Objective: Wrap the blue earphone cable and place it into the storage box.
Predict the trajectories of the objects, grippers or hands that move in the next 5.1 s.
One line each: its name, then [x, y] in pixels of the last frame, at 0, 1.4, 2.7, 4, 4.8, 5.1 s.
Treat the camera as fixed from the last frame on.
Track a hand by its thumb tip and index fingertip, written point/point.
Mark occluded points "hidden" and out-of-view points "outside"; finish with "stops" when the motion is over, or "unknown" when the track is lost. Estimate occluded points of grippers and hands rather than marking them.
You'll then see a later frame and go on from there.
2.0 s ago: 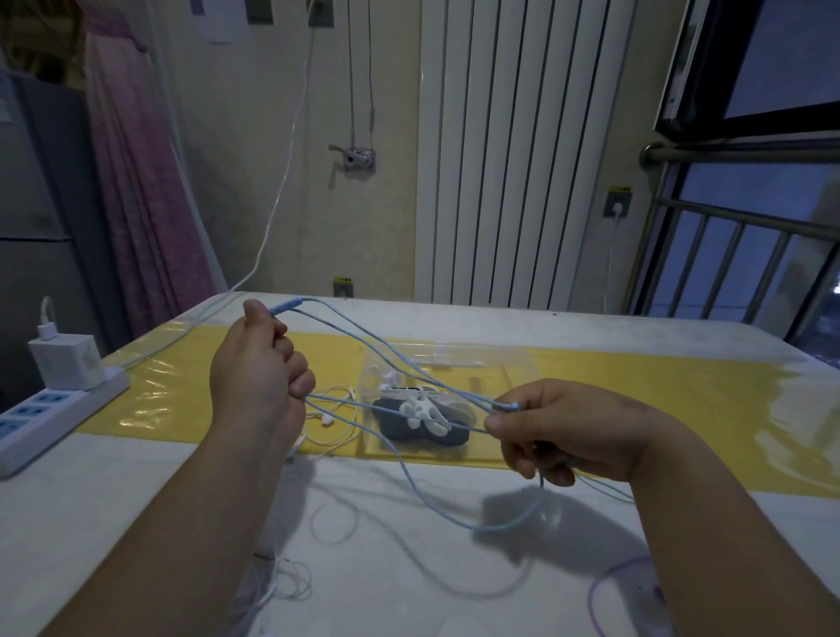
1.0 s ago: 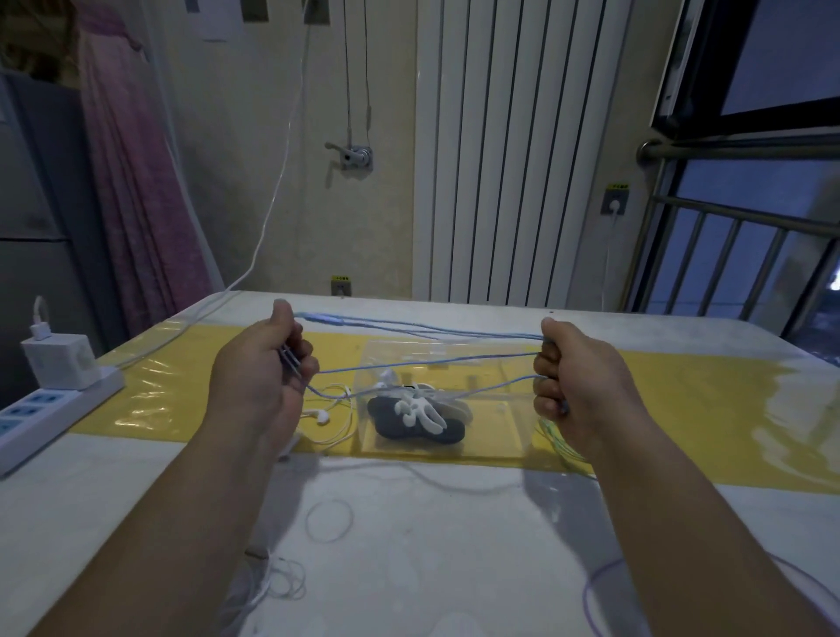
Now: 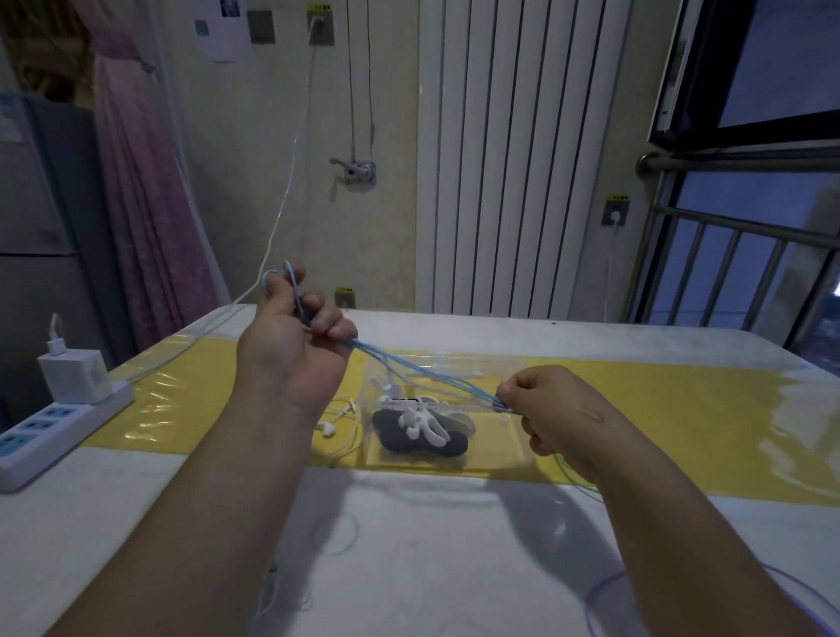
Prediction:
blue earphones: [407, 370] [420, 396] [417, 415] [468, 388] [472, 379] [465, 382]
left hand: [276, 269]/[302, 272] [344, 321]/[332, 322] [297, 324]/[324, 334] [440, 370]/[442, 392] [425, 347]/[431, 363] [418, 339]/[430, 363]
right hand: [498, 386]/[505, 407] [480, 350]/[486, 383] [475, 416]/[491, 443] [507, 334]/[497, 358] [523, 339]/[521, 374] [517, 342]/[511, 371]

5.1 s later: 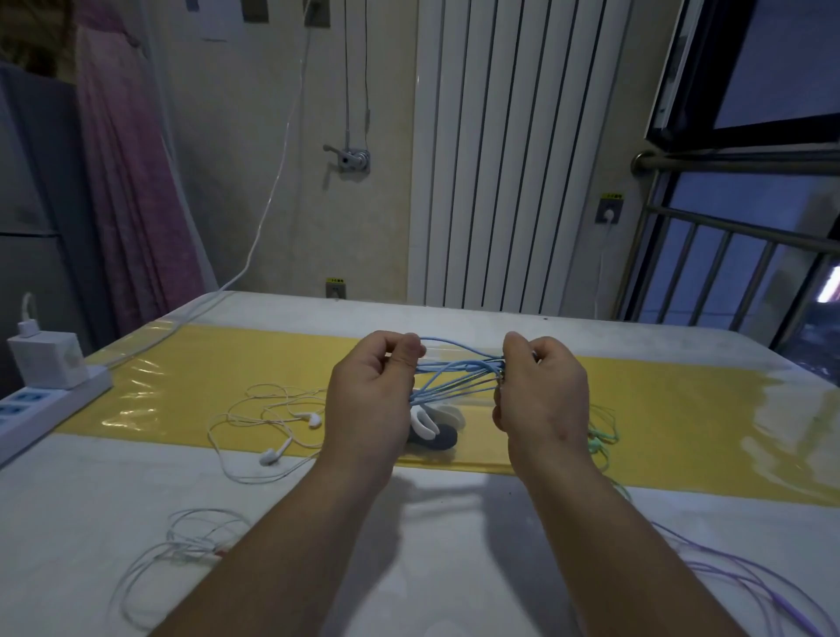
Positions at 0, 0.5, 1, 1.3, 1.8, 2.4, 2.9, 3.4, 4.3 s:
blue earphones: [457, 373] [434, 385] [409, 420] [410, 399] [425, 394] [443, 378] [418, 409] [424, 430] [463, 506]
left hand: [409, 328]/[421, 353] [386, 315]/[392, 351] [394, 329]/[382, 370] [376, 326]/[366, 366] [391, 340]/[373, 373] [422, 394]/[424, 359] [405, 363]/[370, 382] [408, 401]/[385, 400] [465, 450]/[444, 491]
right hand: [511, 334]/[504, 363] [475, 364]/[453, 382] [426, 451]/[424, 481] [431, 418]/[444, 440] [450, 400]/[453, 428] [459, 381]/[459, 411] [429, 402]/[436, 453] [427, 451]/[461, 494] [461, 510]/[490, 536]

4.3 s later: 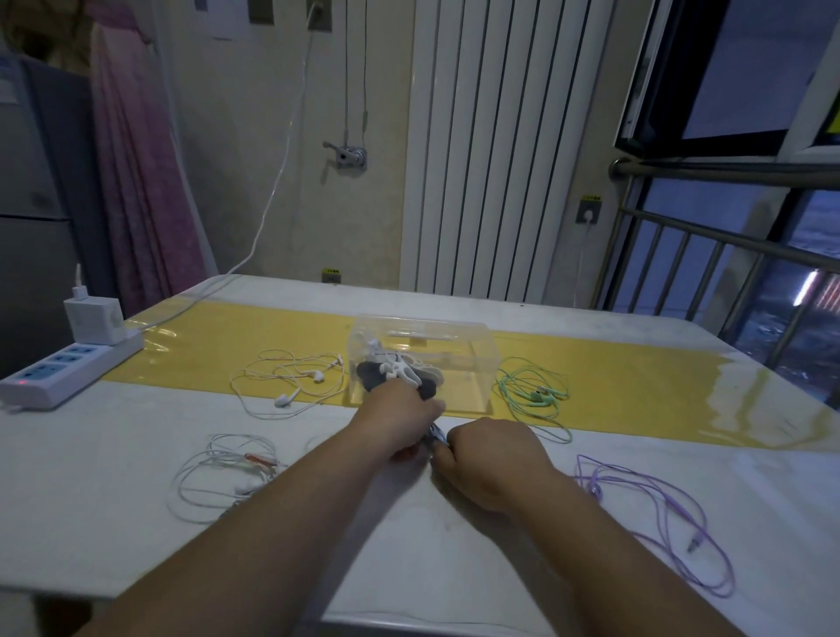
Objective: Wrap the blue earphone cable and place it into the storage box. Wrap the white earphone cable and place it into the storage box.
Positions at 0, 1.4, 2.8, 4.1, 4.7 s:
blue earphones: [437, 436] [430, 468] [437, 463] [448, 454] [431, 422]
left hand: [440, 395]/[423, 427] [434, 426]/[431, 424] [435, 421]/[415, 409] [451, 402]/[430, 400] [383, 381]/[396, 378]
right hand: [435, 434]/[457, 457] [427, 461]/[431, 460] [470, 427]/[475, 431] [447, 377]/[450, 379] [415, 367]/[417, 370]

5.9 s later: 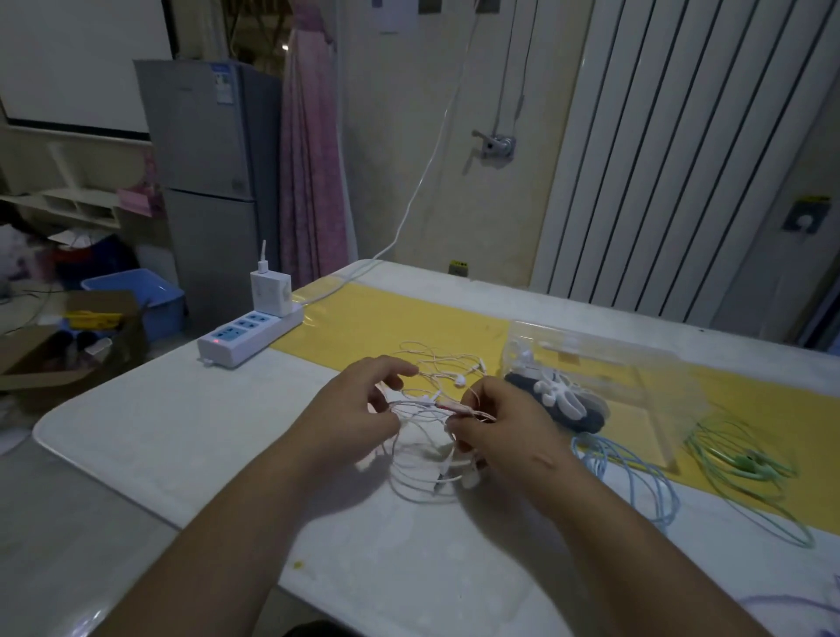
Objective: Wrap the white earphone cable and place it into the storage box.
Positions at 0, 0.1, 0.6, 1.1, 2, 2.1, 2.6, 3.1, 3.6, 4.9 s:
white earphones with rose-gold remote: [428, 441] [432, 441] [428, 426] [451, 417] [410, 443] [407, 441] [398, 439] [422, 427] [422, 424] [440, 386]
left hand: [395, 418]/[421, 373] [392, 409]/[408, 381] [388, 367]/[390, 371] [324, 347]/[341, 355] [418, 393]/[412, 385] [409, 385]/[412, 361] [421, 393]/[383, 389] [353, 354]/[372, 348] [361, 344]/[384, 342] [386, 356]/[384, 348]
right hand: [453, 419]/[465, 418] [450, 419]/[465, 417] [475, 402]/[465, 396] [495, 384]/[481, 383] [478, 392]/[470, 404] [472, 392]/[461, 409] [399, 432]/[418, 439] [520, 356]/[504, 378] [480, 386]/[488, 368] [526, 342]/[524, 342]

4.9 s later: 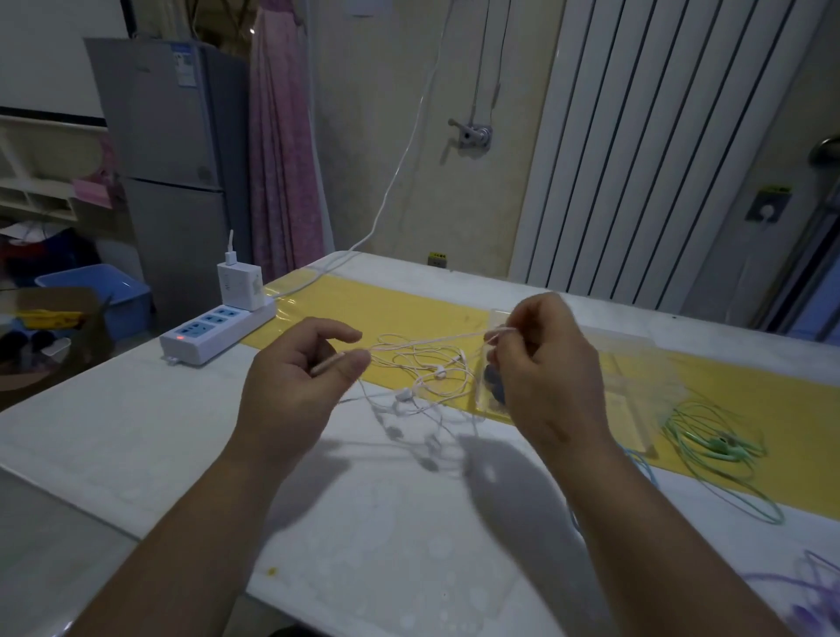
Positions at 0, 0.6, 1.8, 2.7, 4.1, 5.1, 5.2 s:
white earphones with rose-gold remote: [420, 378] [427, 374] [418, 405] [414, 374] [386, 405] [448, 393] [446, 384]
left hand: [363, 349]/[361, 340] [372, 361]/[351, 365] [360, 350]/[353, 354] [299, 326]/[304, 316] [278, 348]/[246, 320] [432, 384]/[425, 391] [424, 367]/[419, 374]
right hand: [507, 330]/[506, 330] [542, 315]/[513, 330] [449, 340]/[447, 344] [490, 333]/[488, 319] [498, 325]/[488, 347] [477, 354]/[475, 373] [478, 354]/[477, 371]

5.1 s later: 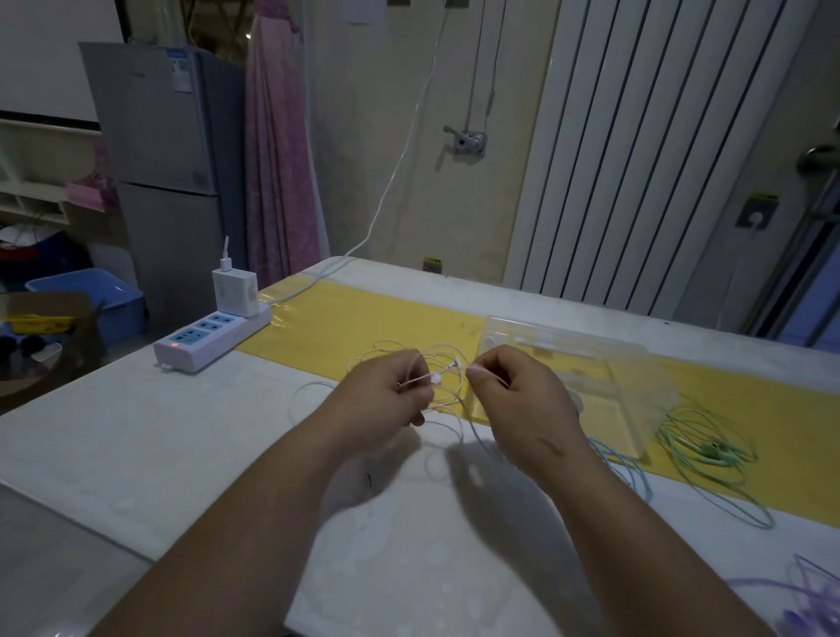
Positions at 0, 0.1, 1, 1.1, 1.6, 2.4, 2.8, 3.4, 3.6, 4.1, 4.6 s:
white earphones with rose-gold remote: [444, 401] [442, 392] [420, 375] [420, 375] [427, 374] [427, 366] [427, 366] [433, 359] [417, 350] [401, 347] [427, 323]
left hand: [428, 391]/[420, 399] [419, 375]/[415, 382] [380, 338]/[385, 356] [392, 339]/[399, 352] [409, 353]/[414, 362] [381, 329]/[387, 335] [381, 322]/[395, 308] [406, 337]/[400, 354] [381, 321]/[380, 339] [349, 297]/[354, 304] [394, 330]/[363, 362]
right hand: [472, 362]/[470, 381] [473, 362]/[472, 378] [467, 358]/[460, 380] [463, 365]/[455, 382] [448, 369]/[452, 394] [471, 368]/[460, 380] [469, 358]/[462, 369] [459, 360]/[463, 389] [455, 360]/[481, 401] [454, 392]/[455, 416] [485, 361]/[468, 377]

